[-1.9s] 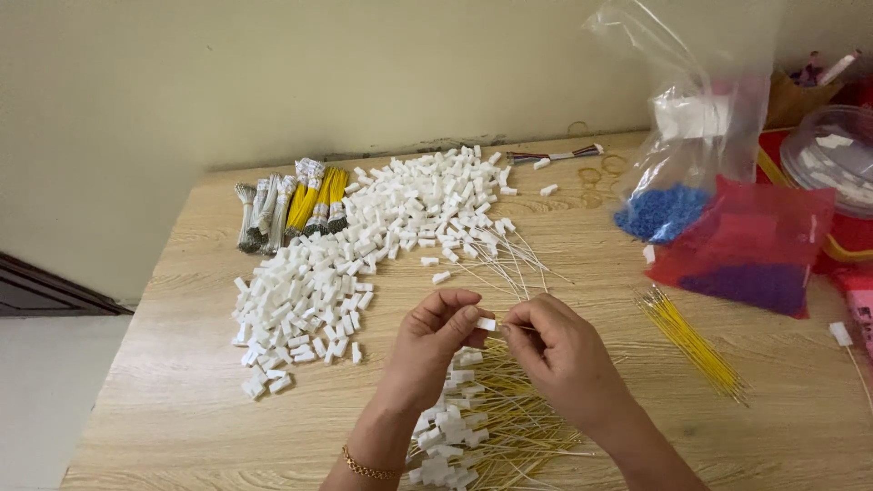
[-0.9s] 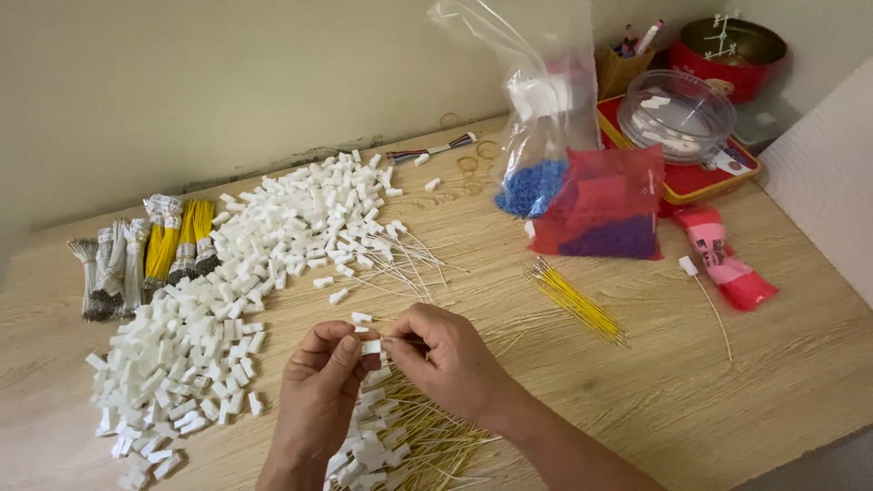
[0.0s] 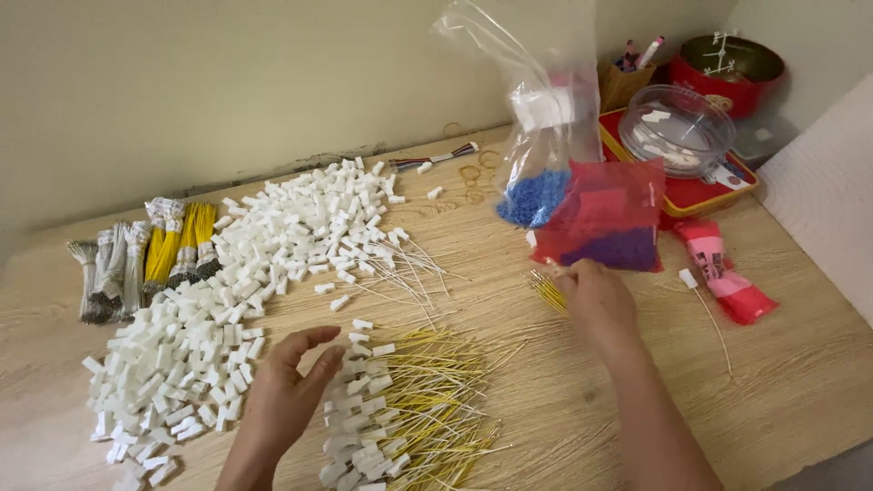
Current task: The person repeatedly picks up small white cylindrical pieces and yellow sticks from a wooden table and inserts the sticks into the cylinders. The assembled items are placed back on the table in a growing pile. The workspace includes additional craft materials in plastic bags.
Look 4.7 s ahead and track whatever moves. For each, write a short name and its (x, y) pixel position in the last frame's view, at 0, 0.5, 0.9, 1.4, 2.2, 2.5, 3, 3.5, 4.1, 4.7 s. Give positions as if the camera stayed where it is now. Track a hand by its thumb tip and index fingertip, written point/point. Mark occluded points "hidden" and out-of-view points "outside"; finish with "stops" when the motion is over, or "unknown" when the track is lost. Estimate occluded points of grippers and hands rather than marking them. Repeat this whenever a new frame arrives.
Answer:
white connector with wire: (340, 303) (338, 302) (339, 297) (376, 333) (379, 351) (382, 352) hidden hidden hidden hidden
white connector with wire: hidden hidden hidden hidden hidden hidden hidden (351, 275) (356, 332) (379, 350)
small bunch of yellow wires: (562, 277) (576, 257) (527, 277) (436, 323) (425, 331) (414, 341) (407, 331) (430, 310) (431, 321) (424, 337)
left hand: (341, 348)/(333, 336) (339, 308)/(328, 303) (346, 302)/(335, 296) (366, 335)/(370, 326) (368, 352)/(372, 338) (372, 352)/(374, 340) (364, 341)/(369, 333) (356, 277)/(346, 275) (368, 341)/(362, 328) (379, 356)/(378, 343)
right hand: (559, 278)/(573, 280) (569, 264)/(578, 254) (508, 284)/(507, 277) (416, 337)/(418, 336) (411, 351)/(416, 346) (400, 356)/(408, 350) (403, 346)/(412, 343) (424, 320)/(419, 314) (411, 333)/(411, 331) (412, 346)/(411, 333)

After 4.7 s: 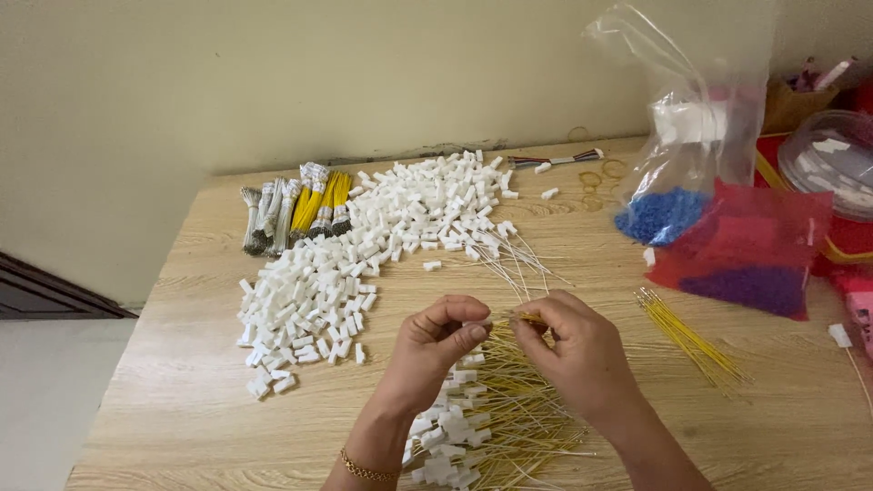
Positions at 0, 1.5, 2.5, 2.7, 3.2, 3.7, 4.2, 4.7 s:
white connector with wire: (431, 266) (431, 266) (461, 304) (467, 312) (488, 328) (491, 323) (492, 329) hidden
small bunch of yellow wires: (532, 323) (512, 327) (538, 316) (539, 322) (528, 332) (524, 326) (517, 324) (532, 313)
left hand: (482, 331)/(483, 319) (476, 330)/(482, 323) (446, 291)/(449, 283) (467, 315)/(474, 302) (475, 322)/(486, 318) (478, 318)/(488, 312) (482, 323)/(490, 322) (466, 260)/(466, 251)
right hand: (519, 329)/(520, 316) (499, 338)/(508, 340) (516, 324)/(514, 321) (515, 332)/(513, 327) (510, 341)/(514, 328) (511, 333)/(517, 326) (504, 331)/(511, 326) (519, 318)/(519, 302)

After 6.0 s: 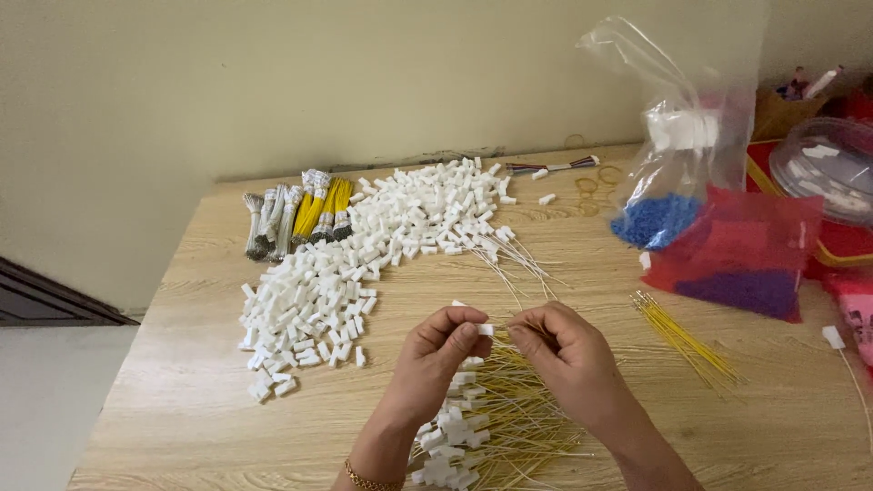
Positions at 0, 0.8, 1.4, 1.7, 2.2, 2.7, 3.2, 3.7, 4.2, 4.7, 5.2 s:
small bunch of yellow wires: (537, 331) (533, 340) (528, 335) (520, 331) (513, 325) (547, 309) (544, 318) (539, 329) (526, 338) (537, 336) (533, 338)
left hand: (472, 327)/(485, 323) (471, 325)/(485, 324) (476, 329)/(487, 327) (474, 324)/(486, 323) (467, 307)/(475, 309) (442, 253)/(446, 245) (463, 272)/(462, 265) (454, 297)/(458, 290) (492, 339)/(496, 335) (477, 327)/(491, 325) (473, 328)/(487, 326)
right hand: (515, 334)/(513, 329) (509, 343)/(510, 332) (512, 339)/(517, 333) (507, 339)/(512, 334) (510, 334)/(506, 331) (543, 316)/(548, 314) (529, 325)/(524, 316) (519, 332)/(516, 323) (512, 345)/(513, 334) (518, 339)/(522, 330) (518, 340)/(522, 336)

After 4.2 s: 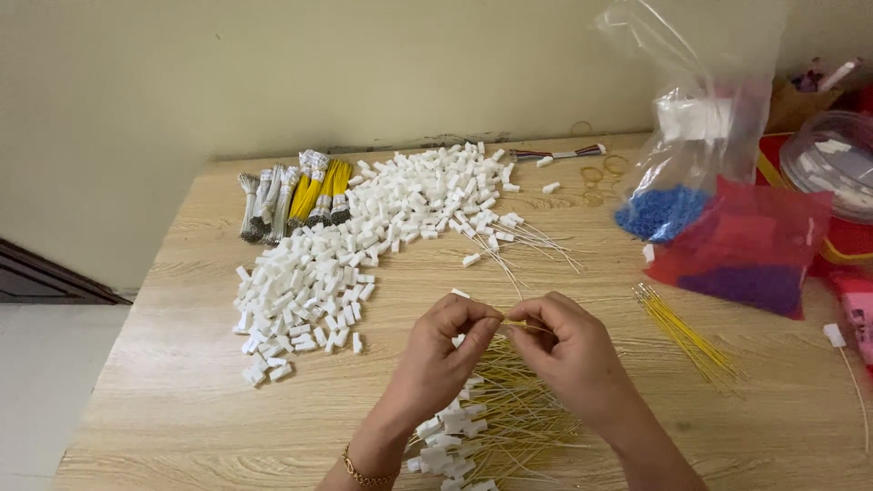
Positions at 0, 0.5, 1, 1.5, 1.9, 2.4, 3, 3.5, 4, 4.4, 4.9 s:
white connector with wire: (471, 259) (471, 259) (471, 259) (471, 259) (471, 259) (471, 259) (464, 259) (486, 316) (487, 330) stops
small bunch of yellow wires: (525, 325) (537, 322) (533, 325) (532, 319) (522, 325) (519, 320) (545, 314) (531, 321) (526, 336) (532, 331) (524, 338)
left hand: (491, 325)/(495, 321) (476, 313)/(490, 312) (472, 314)/(486, 312) (479, 318)/(490, 315) (487, 324)/(498, 320) (482, 312)/(492, 310) (470, 266)/(461, 260) (485, 326)/(492, 312) (487, 337)/(493, 322) stops
right hand: (512, 332)/(513, 320) (518, 325)/(522, 316) (517, 327)/(522, 323) (520, 325)/(526, 317) (512, 329)/(521, 330) (508, 326)/(508, 321) (534, 313)/(540, 306) (522, 329)/(525, 318) (520, 341)/(525, 330) (522, 336)/(526, 326) (516, 341)/(522, 335)

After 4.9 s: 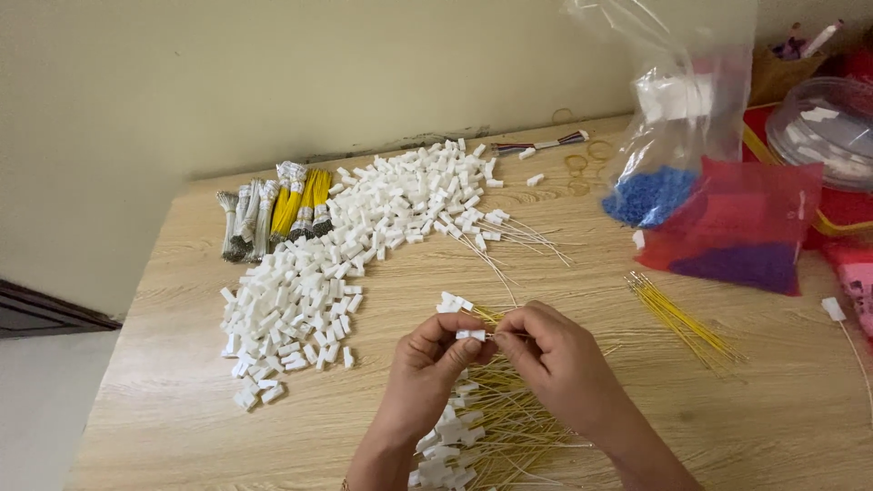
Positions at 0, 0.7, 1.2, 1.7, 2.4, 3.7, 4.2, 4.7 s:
small bunch of yellow wires: hidden hidden (667, 291) (661, 258) (581, 279) (541, 315) (534, 317) (522, 316)
left hand: (473, 341)/(480, 327) (470, 349)/(478, 332) (474, 347)/(473, 321) (464, 259)/(465, 244) (483, 247)/(482, 239) (491, 313)/(502, 299) (487, 321)/(496, 308) (482, 319)/(491, 310)
right hand: (502, 340)/(507, 333) (509, 338)/(512, 338) (668, 300)/(682, 303) (676, 266)/(680, 257) (569, 286)/(566, 278) (527, 322)/(533, 313) (520, 323)/(523, 316) (515, 325)/(521, 315)

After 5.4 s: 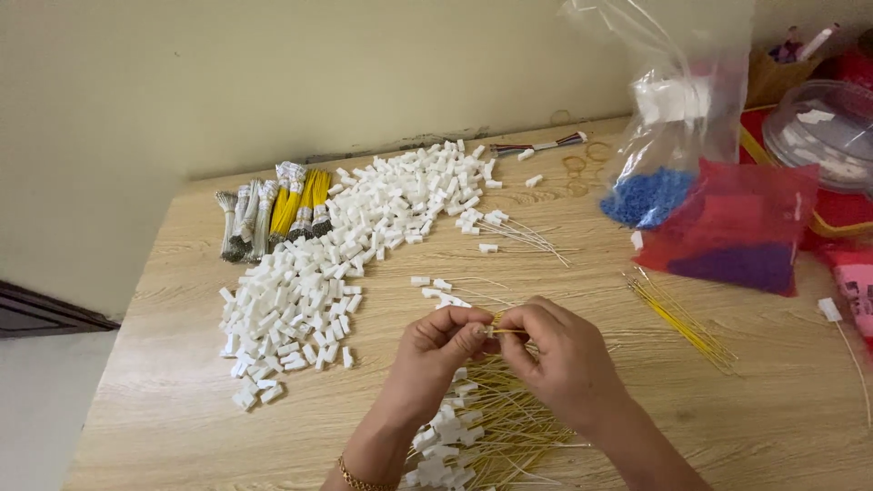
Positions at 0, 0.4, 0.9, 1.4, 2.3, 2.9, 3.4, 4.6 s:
white connector with wire: (487, 330) (478, 364) (482, 370) (482, 370) hidden hidden hidden hidden
white connector with wire: hidden hidden hidden hidden (484, 328) (478, 333) (482, 334) (493, 344)
small bunch of yellow wires: (513, 331) (501, 353) (521, 330) (524, 328) (523, 330) (522, 336) (520, 339) (520, 347)
left hand: (479, 328)/(488, 323) (417, 286)/(417, 271) (442, 291)/(446, 280) (442, 301)/(434, 297) (476, 330)/(484, 319) (464, 332)/(473, 321) (467, 333)/(475, 325) (477, 335)/(486, 329)
right hand: (505, 337)/(509, 326) (503, 358)/(497, 347) (515, 338)/(518, 329) (518, 335)/(516, 323) (507, 341)/(511, 330) (511, 342)/(516, 331) (508, 345)/(516, 337) (508, 352)/(518, 346)

